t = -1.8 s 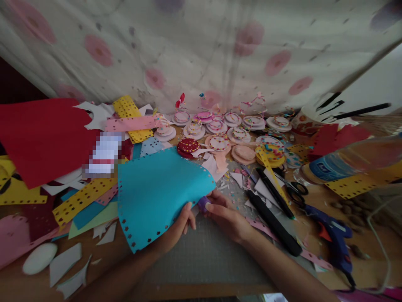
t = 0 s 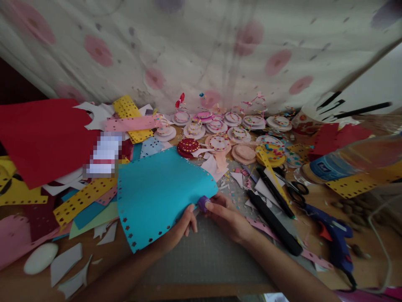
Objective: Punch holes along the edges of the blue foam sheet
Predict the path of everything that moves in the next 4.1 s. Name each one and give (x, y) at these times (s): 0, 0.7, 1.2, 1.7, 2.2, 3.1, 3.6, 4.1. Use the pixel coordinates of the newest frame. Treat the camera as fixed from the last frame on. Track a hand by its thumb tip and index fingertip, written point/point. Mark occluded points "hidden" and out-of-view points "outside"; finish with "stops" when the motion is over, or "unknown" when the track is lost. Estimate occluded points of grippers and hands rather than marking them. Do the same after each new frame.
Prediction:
small purple craft punch: (203, 204) (203, 202) (202, 202) (203, 202) (202, 202) (202, 202) (204, 204) (198, 215)
left hand: (196, 204)/(194, 234) (192, 204)/(194, 231) (193, 203)/(195, 231) (194, 203)/(195, 232) (193, 203)/(195, 231) (196, 204)/(195, 233) (197, 206)/(196, 236) (213, 218)/(212, 222)
right hand: (206, 205)/(203, 199) (207, 199)/(205, 202) (205, 202)/(203, 198) (205, 199)/(207, 202) (205, 200)/(207, 204) (205, 201)/(205, 204) (209, 204)/(207, 206) (200, 217)/(197, 218)

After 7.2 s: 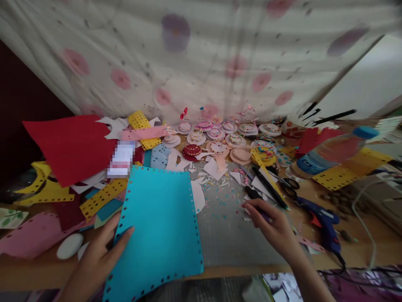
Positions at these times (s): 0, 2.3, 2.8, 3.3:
blue foam sheet with punched edges: (158, 226) (172, 185) (173, 185) hidden
small purple craft punch: (266, 217) (213, 195) stops
left hand: (134, 225)/(128, 209) (205, 193)/(202, 189) (206, 192)/(203, 191) unknown
right hand: (246, 207)/(244, 210) (212, 205)/(209, 193) (213, 201)/(207, 188) (214, 199)/(208, 187)

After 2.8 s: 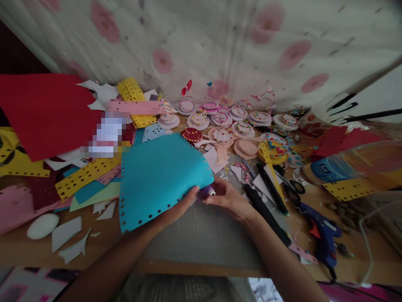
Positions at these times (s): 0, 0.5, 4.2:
blue foam sheet with punched edges: (160, 176) hidden (155, 183)
right hand: (205, 201)/(200, 184) (206, 200)/(201, 183) (210, 188)/(204, 186)

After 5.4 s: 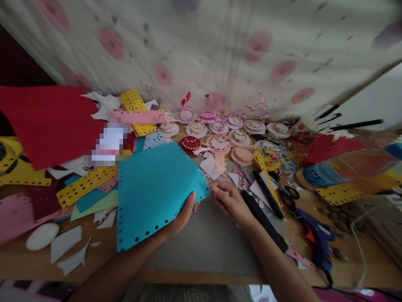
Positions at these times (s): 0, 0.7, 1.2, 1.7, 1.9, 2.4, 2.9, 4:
blue foam sheet with punched edges: hidden (199, 205) (181, 187) (188, 263) outside hidden (211, 299) outside

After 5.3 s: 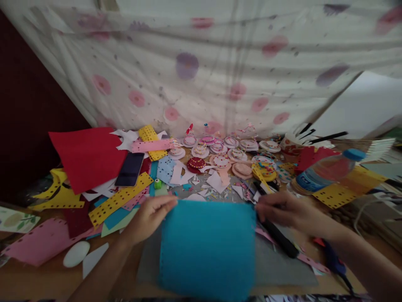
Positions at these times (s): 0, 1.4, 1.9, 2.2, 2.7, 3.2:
blue foam sheet with punched edges: (209, 248) (197, 175) stops
small purple craft punch: hidden (218, 195) (211, 203) stops
left hand: (171, 192)/(174, 191) (204, 199)/(200, 213) (203, 200)/(203, 197) unknown
right hand: (262, 206)/(273, 221) (221, 191)/(211, 189) (212, 204)/(209, 199) (214, 203)/(211, 199) (211, 208)/(206, 198) (211, 207)/(207, 203)

